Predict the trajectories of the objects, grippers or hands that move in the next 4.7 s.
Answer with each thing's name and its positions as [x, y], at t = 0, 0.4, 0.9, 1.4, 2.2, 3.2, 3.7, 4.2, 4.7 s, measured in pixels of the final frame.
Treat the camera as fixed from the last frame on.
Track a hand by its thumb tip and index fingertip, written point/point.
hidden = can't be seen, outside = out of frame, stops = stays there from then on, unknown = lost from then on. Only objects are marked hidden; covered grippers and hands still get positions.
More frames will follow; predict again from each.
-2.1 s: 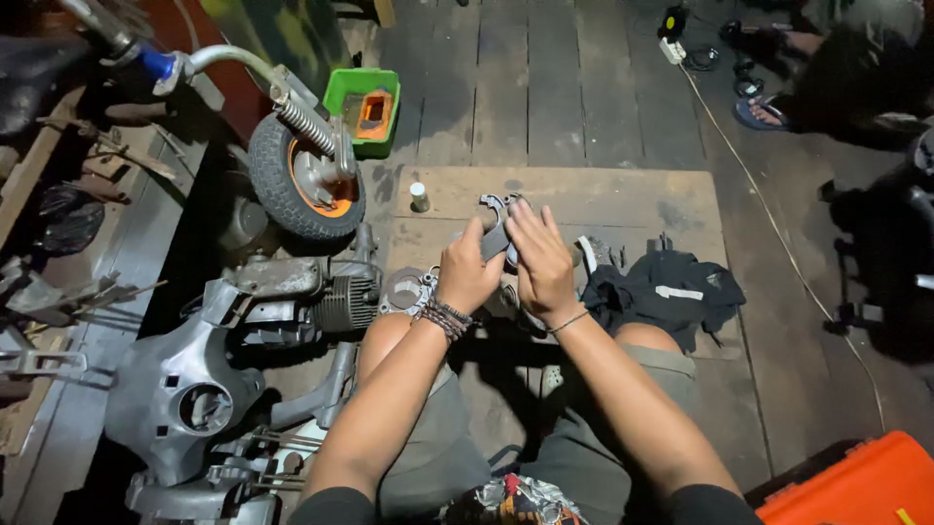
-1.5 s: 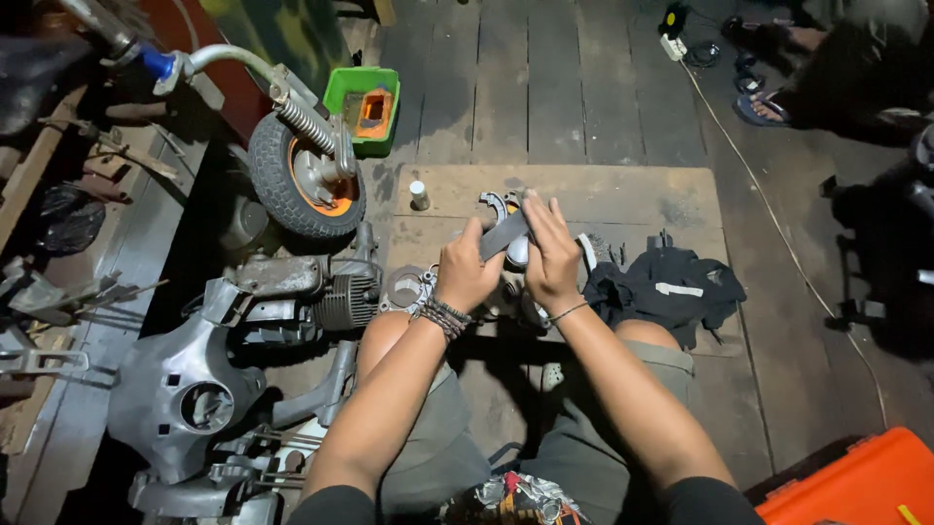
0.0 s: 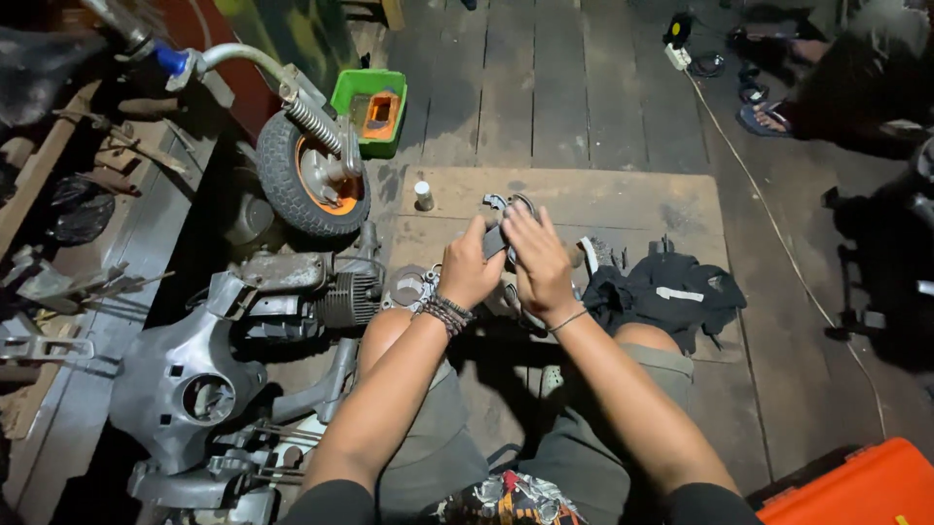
right hand: [518, 248]/[500, 222] [520, 249]/[500, 223] [541, 235]/[524, 204] [529, 248]/[506, 221] [543, 236]/[528, 208] [533, 236]/[520, 208] [549, 233]/[538, 205] [549, 244]/[533, 207] [542, 244]/[515, 213]

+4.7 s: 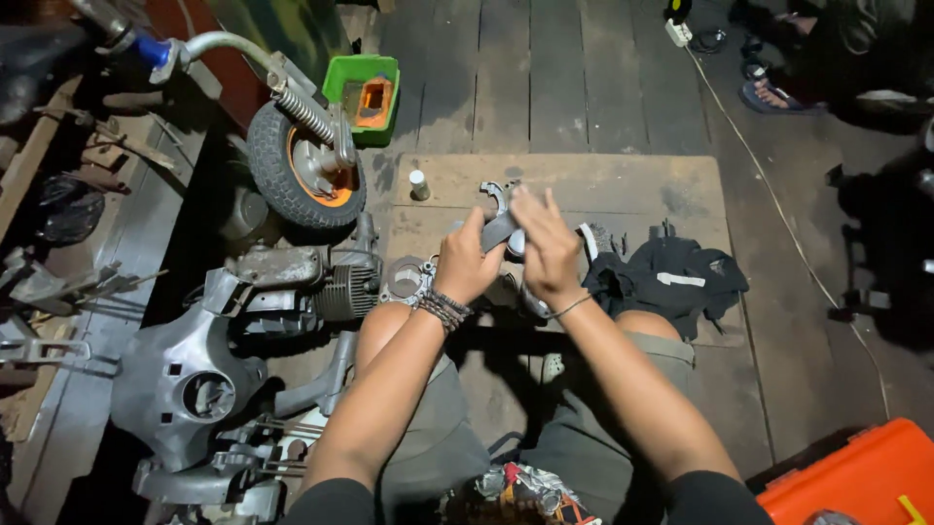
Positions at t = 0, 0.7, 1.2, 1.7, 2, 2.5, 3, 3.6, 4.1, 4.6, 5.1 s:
right hand: [537, 232]/[508, 201] [535, 226]/[513, 197] [532, 226]/[506, 201] [538, 226]/[516, 196] [545, 224]/[524, 191] [563, 216]/[555, 181] [505, 248]/[488, 222] [539, 233]/[512, 202] [552, 224]/[528, 191] [543, 234]/[519, 206] [547, 225]/[538, 193]

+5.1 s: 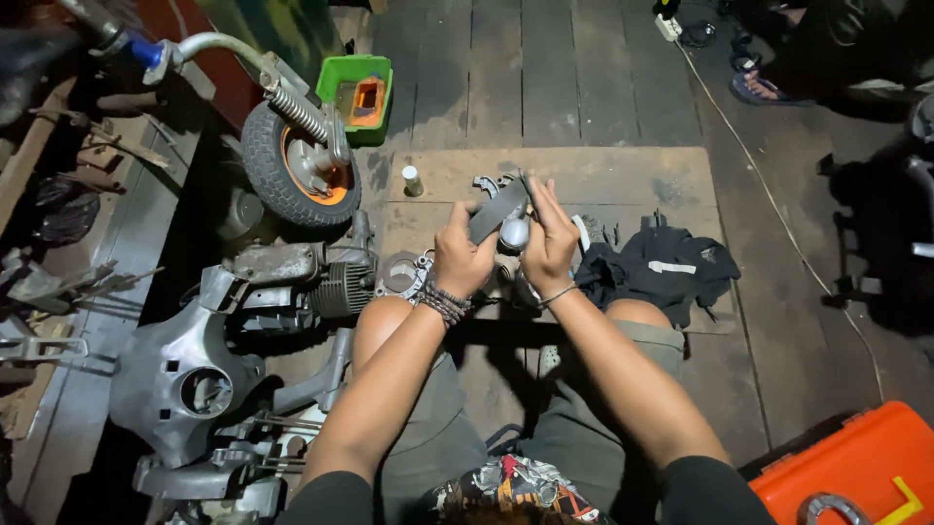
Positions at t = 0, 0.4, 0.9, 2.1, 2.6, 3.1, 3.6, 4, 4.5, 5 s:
right hand: [539, 214]/[529, 182] [533, 216]/[512, 189] [539, 216]/[519, 184] [512, 228]/[486, 205] [532, 217]/[509, 187] [514, 227]/[490, 204] [532, 214]/[510, 182] [532, 216]/[509, 181] [516, 226]/[489, 202] [533, 213]/[513, 179]

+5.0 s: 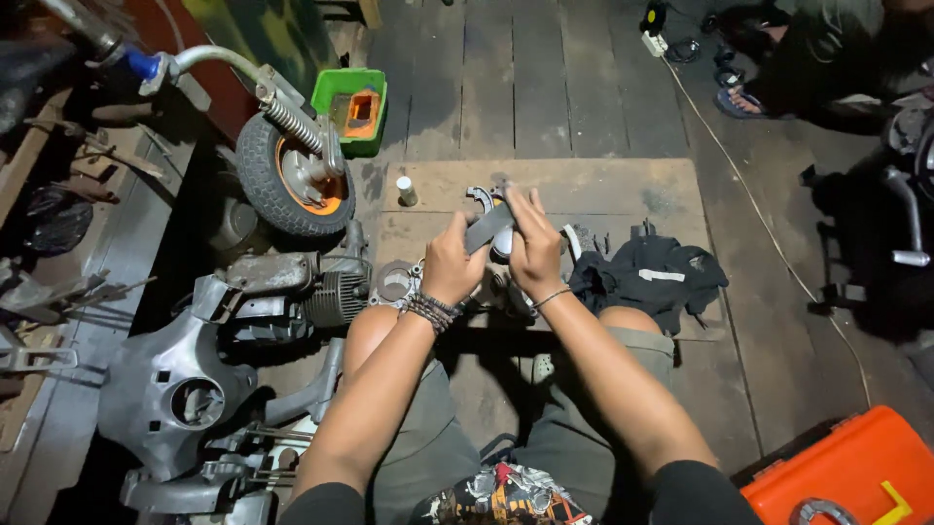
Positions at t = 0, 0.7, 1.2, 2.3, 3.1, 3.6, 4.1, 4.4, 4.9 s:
right hand: [525, 223]/[505, 190] [532, 227]/[509, 192] [505, 236]/[482, 212] [519, 226]/[499, 200] [530, 230]/[509, 193] [527, 226]/[504, 196] [522, 229]/[502, 200] stops

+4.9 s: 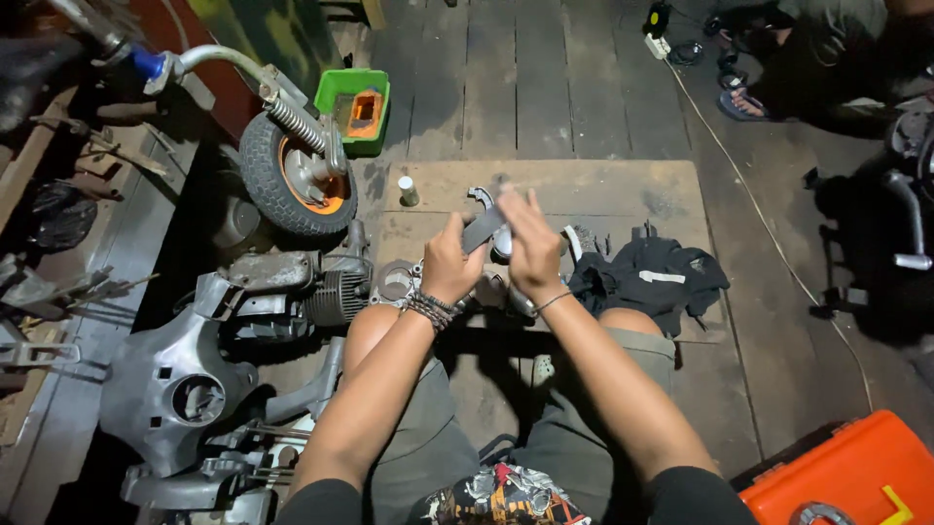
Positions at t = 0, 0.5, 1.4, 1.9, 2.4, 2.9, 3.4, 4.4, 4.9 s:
curved grey brake shoe: [485, 227] [475, 231] [497, 235] [542, 220] [542, 238] [533, 239] [532, 235] [526, 231] [521, 227]
left hand: [484, 241]/[473, 222] [484, 243]/[474, 224] [504, 252]/[495, 226] [529, 336]/[517, 319] [566, 335]/[552, 332] [566, 357]/[547, 337] [535, 353]/[525, 346] [551, 346]/[543, 349] [549, 355]/[548, 357]
right hand: [519, 222]/[496, 199] [505, 238]/[480, 216] [497, 209]/[503, 222] [524, 232]/[543, 241] [521, 253]/[545, 257] [516, 255]/[541, 256] [513, 254]/[536, 252] [514, 254]/[533, 248] [507, 250]/[530, 245]

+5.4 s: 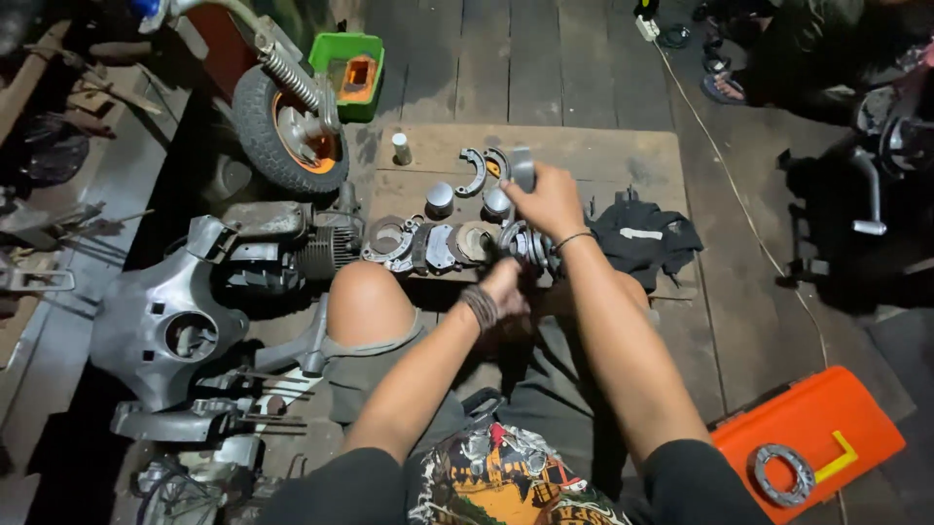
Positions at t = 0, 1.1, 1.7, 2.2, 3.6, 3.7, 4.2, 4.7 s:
curved grey brake shoe: [522, 171] [452, 153] [451, 162] [425, 174] [455, 155] [456, 157] stops
small dark sandpaper piece: [490, 257] [517, 150] hidden hidden hidden hidden hidden hidden
left hand: [531, 264]/[539, 271] [450, 181]/[445, 156] [446, 174]/[449, 167] [411, 158]/[424, 180] [429, 150]/[445, 174] [425, 150]/[438, 182] [424, 148]/[435, 181] [433, 150]/[439, 186]
right hand: [500, 183]/[520, 185] [526, 146]/[520, 115] [469, 180]/[449, 130] [432, 200]/[418, 157] [478, 159]/[465, 130] [477, 164]/[467, 133] [472, 166]/[460, 141] [473, 170]/[460, 143]

